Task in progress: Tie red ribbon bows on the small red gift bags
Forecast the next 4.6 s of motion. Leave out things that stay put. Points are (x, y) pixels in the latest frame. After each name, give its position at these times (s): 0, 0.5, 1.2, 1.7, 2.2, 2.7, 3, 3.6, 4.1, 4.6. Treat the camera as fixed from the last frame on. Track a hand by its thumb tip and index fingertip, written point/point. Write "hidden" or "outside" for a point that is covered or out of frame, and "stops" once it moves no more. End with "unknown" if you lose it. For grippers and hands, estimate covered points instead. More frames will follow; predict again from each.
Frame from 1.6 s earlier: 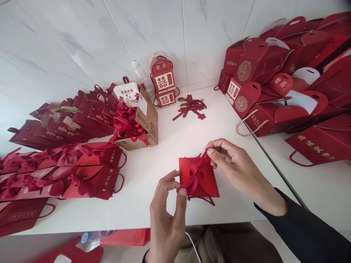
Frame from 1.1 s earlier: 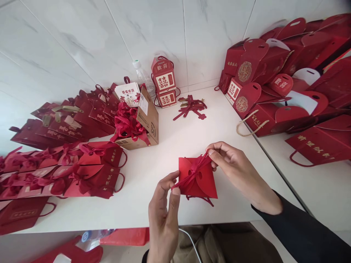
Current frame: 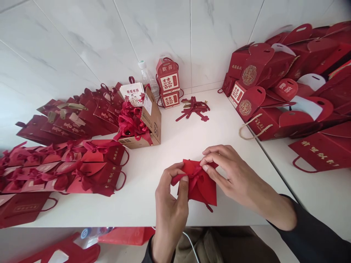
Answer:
small red gift box with gold emblem: (199, 183) (200, 184) (199, 184) (194, 177) (193, 181) stops
left hand: (184, 175)/(186, 175) (185, 187)/(187, 189) (178, 183)/(178, 196) (180, 183)/(177, 181) (178, 179)/(177, 177) (175, 183)/(181, 182) (175, 181)/(180, 180) (159, 178)/(160, 178) (177, 172)/(178, 170) (171, 173)/(175, 174)
right hand: (207, 164)/(201, 167) (208, 164)/(197, 160) (210, 164)/(207, 168) (207, 170)/(197, 163) (207, 169)/(203, 164) (205, 168)/(210, 176) (206, 165)/(209, 172) (212, 160)/(214, 169) (205, 169)/(200, 161) (207, 171)/(202, 166)

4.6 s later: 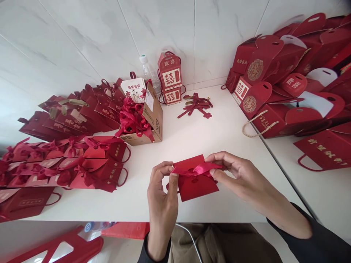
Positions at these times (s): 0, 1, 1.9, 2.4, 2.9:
left hand: (173, 170)/(176, 171) (175, 176)/(174, 171) (177, 173)/(179, 180) (174, 174)/(176, 180) (173, 176)/(175, 182)
right hand: (209, 168)/(204, 163) (208, 167)/(206, 166) (207, 167)/(212, 176) (206, 164)/(211, 173) (208, 164)/(215, 176)

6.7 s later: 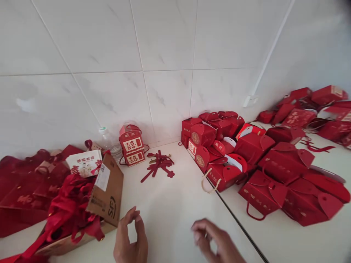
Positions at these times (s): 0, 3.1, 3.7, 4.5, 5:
small red gift box with gold emblem: (202, 134) outside outside outside outside
red satin ribbon: hidden (233, 220) outside (199, 262) (202, 259)
left hand: (134, 218)/(133, 211) outside outside outside outside
right hand: (199, 214)/(196, 219) (225, 231)/(212, 219) outside outside (175, 259)/(171, 252)

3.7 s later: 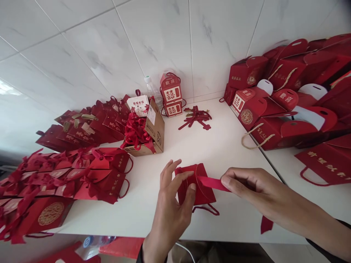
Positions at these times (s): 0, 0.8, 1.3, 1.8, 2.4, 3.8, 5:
red satin ribbon: (228, 186) (226, 181) (230, 178) (258, 186) (258, 186) (189, 182) (188, 182)
left hand: (188, 183)/(195, 174) (190, 182)/(196, 174) (187, 175)/(191, 182) (177, 189)/(171, 176) (175, 185)/(176, 180) (168, 179)/(175, 183) (161, 177)/(168, 177)
right hand: (217, 181)/(228, 199) (214, 174)/(234, 189) (207, 168)/(202, 168) (191, 178)/(194, 187) (182, 177)/(184, 188) (209, 190)/(217, 197) (211, 182)/(222, 192)

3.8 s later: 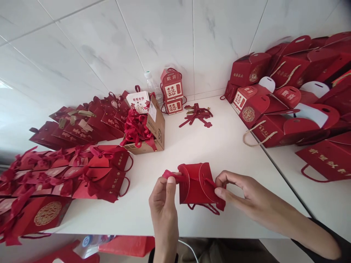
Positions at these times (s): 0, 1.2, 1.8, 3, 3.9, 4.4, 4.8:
small red gift box with gold emblem: (197, 184) (198, 184) (207, 185) (209, 185) (202, 187) (206, 187) (208, 187)
red satin ribbon: (192, 180) (193, 179) (190, 175) (207, 174) (216, 181) (215, 179) (192, 193)
left hand: (171, 176)/(178, 180) (165, 175)/(172, 175) (201, 175)/(207, 192) (205, 183)/(207, 165) (185, 168)/(180, 159) (202, 174)/(207, 188) (200, 170)/(208, 182)
right hand: (213, 187)/(220, 194) (217, 179)/(227, 189) (199, 181)/(178, 153) (213, 170)/(209, 171) (226, 179)/(229, 188) (213, 179)/(213, 183) (221, 159)/(202, 143)

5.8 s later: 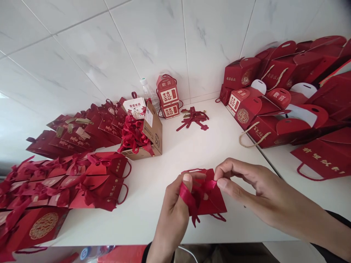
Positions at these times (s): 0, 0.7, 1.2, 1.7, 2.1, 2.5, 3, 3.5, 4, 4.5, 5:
red satin ribbon: (196, 191) (201, 196) (204, 196) (206, 189) (207, 186) (206, 189) (209, 191) (208, 188) (208, 188) (205, 189) (204, 190)
left hand: (190, 171)/(207, 177) (202, 187)/(204, 185) (196, 186)/(203, 183) (200, 185)/(202, 181) (191, 189)/(194, 188) (190, 190)/(193, 189) (200, 189)/(205, 188) (200, 188)/(205, 189) (199, 190)/(204, 187) (169, 184)/(189, 189) (164, 184)/(178, 183)
right hand: (214, 177)/(218, 190) (212, 178)/(203, 179) (205, 182)/(201, 186) (208, 171)/(211, 181) (212, 168)/(214, 178) (210, 173)/(209, 175) (212, 175)/(213, 180) (218, 179)/(214, 178) (222, 166)/(223, 171) (232, 177)/(238, 186) (232, 179)/(232, 182)

